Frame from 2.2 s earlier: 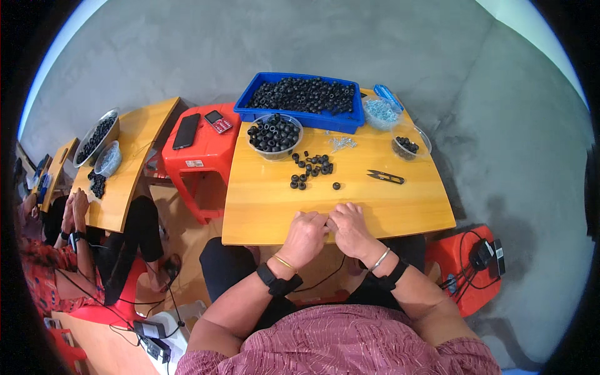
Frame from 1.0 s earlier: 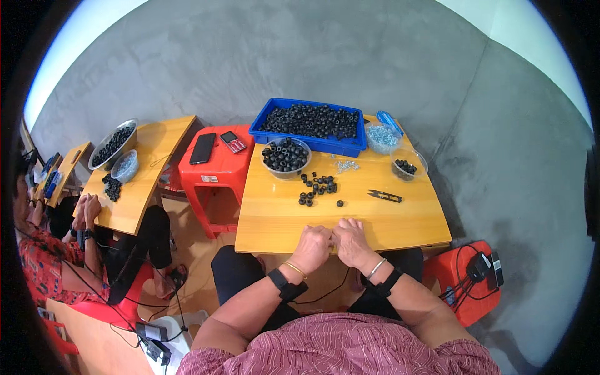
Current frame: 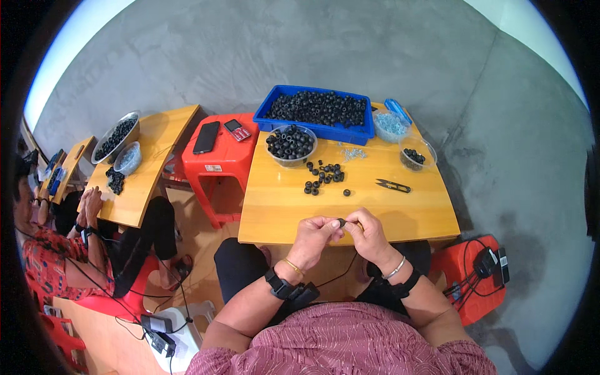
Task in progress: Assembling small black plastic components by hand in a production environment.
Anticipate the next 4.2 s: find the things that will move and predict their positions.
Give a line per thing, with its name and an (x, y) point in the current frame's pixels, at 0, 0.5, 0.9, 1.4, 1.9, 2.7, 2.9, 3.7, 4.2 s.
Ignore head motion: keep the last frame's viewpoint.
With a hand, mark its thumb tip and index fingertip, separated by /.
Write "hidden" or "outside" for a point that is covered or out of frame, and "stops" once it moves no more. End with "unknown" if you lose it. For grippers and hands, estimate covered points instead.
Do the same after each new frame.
black plastic cap assembly: (341, 222) (355, 221) hidden hidden hidden hidden hidden hidden hidden
round black plastic cap: hidden hidden hidden (341, 169) (346, 184) (334, 211) (336, 213) (339, 217) (340, 218)
left hand: (336, 222)/(341, 224) (342, 224)/(347, 228) (348, 225)/(352, 222) (341, 223)/(348, 222) (334, 214)/(344, 211) (331, 213)/(339, 208) (332, 214)/(339, 209) (335, 218)/(342, 215) (336, 218)/(344, 216)
right hand: (349, 224)/(351, 222) (358, 224)/(355, 213) (408, 154)/(410, 145) (347, 172)/(341, 166) (351, 188)/(349, 180) (366, 188)/(364, 182) (376, 166)/(376, 162) (357, 165)/(353, 158) (371, 161)/(372, 159)

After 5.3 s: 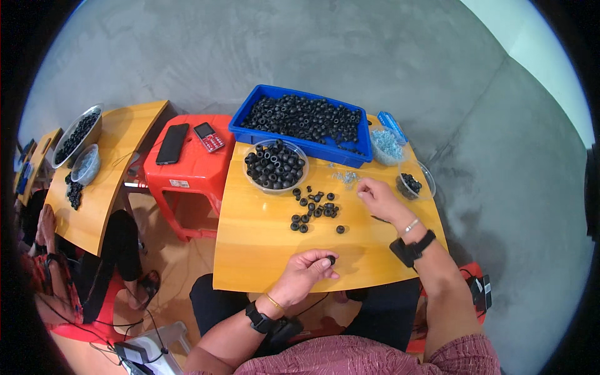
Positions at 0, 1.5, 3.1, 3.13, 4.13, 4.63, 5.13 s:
small black plastic insert: hidden hidden hidden hidden (344, 212) (336, 248) (334, 249)
tiny translucent blue part: (357, 190) (338, 254) hidden hidden hidden hidden hidden
left hand: (327, 261)/(336, 258) (327, 262)/(332, 252) (329, 262)/(335, 257) (329, 262)/(335, 257) (327, 257)/(334, 253) stops
right hand: (360, 197)/(361, 194) (343, 253)/(342, 249) (360, 228)/(359, 225) (360, 223)/(359, 220) (349, 216)/(348, 211) (341, 253)/(342, 246) (339, 252)/(336, 247)

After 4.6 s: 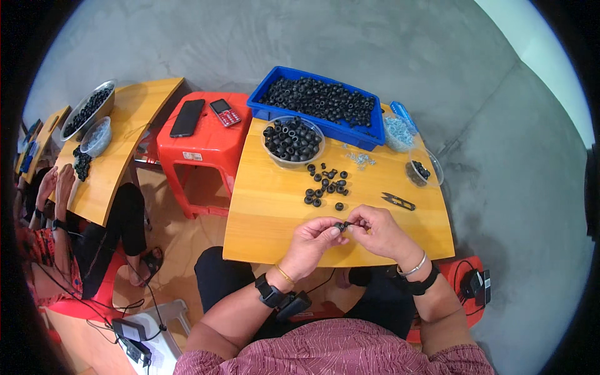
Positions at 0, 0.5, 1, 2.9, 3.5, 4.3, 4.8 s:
right hand: (353, 228)/(354, 222) (350, 227)/(348, 222) (356, 225)/(350, 225) (350, 231)/(353, 236) (349, 227)/(354, 235) (345, 232)/(348, 233) (346, 232)/(348, 235)

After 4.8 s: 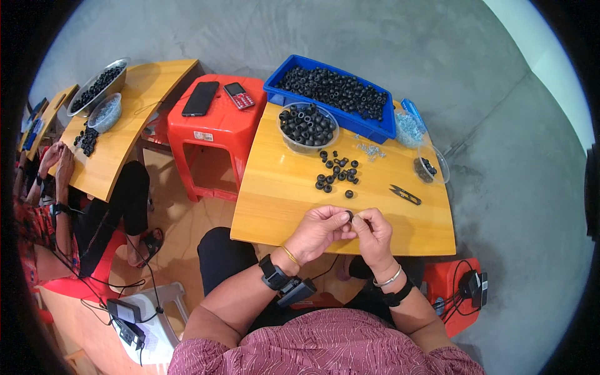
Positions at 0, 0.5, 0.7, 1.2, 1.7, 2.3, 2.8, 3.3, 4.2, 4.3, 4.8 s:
left hand: (343, 213)/(349, 217) (345, 212)/(348, 217) (345, 213)/(349, 216) (343, 213)/(347, 221) (346, 215)/(348, 223) (344, 214)/(350, 221) (343, 214)/(350, 221) (345, 214)/(351, 220) (348, 228)/(351, 228) (349, 234)/(352, 218) (347, 237)/(351, 213)
right hand: (355, 219)/(356, 223) (354, 224)/(357, 221) (354, 226)/(357, 223) (356, 228)/(361, 228) (354, 231)/(362, 230) (352, 230)/(351, 212) (353, 230)/(351, 213) (350, 228)/(349, 214) (350, 231)/(350, 214) stops

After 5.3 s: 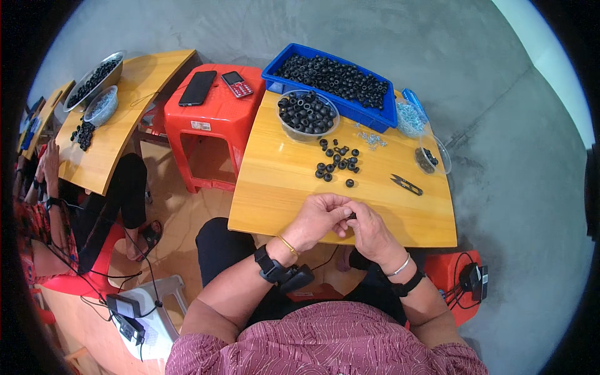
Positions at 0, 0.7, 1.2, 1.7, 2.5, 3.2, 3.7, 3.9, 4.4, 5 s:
round black plastic cap: hidden hidden hidden hidden hidden (351, 167) (351, 167) (351, 167) (354, 171) (344, 204)
left hand: (350, 209)/(354, 207) (351, 228)/(354, 195) (347, 228)/(354, 202) (347, 211)/(350, 211) (344, 209)/(347, 213) (347, 220)/(351, 215) (345, 217)/(351, 215) (345, 217)/(352, 215) (342, 210)/(350, 208) (339, 207)/(348, 201)
right hand: (350, 223)/(348, 206) (348, 222)/(352, 209) (346, 223)/(349, 215) (353, 215)/(346, 201) (356, 214)/(357, 204) (397, 160)/(398, 151) (360, 175)/(362, 168) (359, 171)/(363, 165) (358, 178)/(361, 170) (352, 209)/(351, 196)

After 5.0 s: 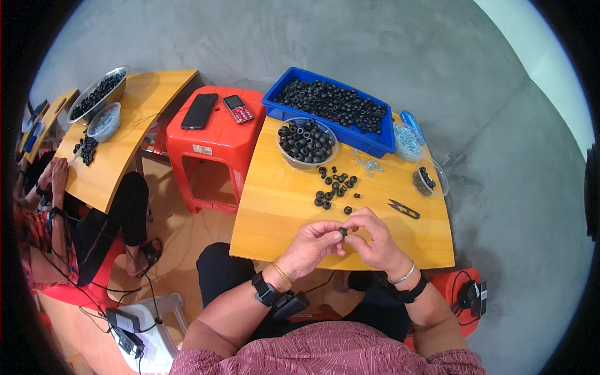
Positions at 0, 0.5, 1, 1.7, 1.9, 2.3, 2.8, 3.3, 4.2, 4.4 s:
tiny translucent blue part: hidden hidden hidden hidden (370, 171) (372, 194) (364, 204) hidden hidden (364, 226)
left hand: (337, 234)/(346, 229) (345, 242)/(344, 232) (344, 242)/(346, 236) (344, 247)/(346, 243) (344, 246)/(346, 243) (343, 241)/(345, 239) (344, 241)/(345, 238) (333, 228)/(337, 227) (337, 234)/(342, 230) (337, 235)/(343, 229)
right hand: (350, 236)/(349, 224) (353, 239)/(354, 229) (354, 239)/(356, 236) (372, 177)/(374, 174) (372, 180)/(375, 178) (387, 181)/(386, 180) (366, 210)/(368, 206) (389, 206)/(388, 199) (382, 228)/(383, 226) (368, 229)/(367, 226)

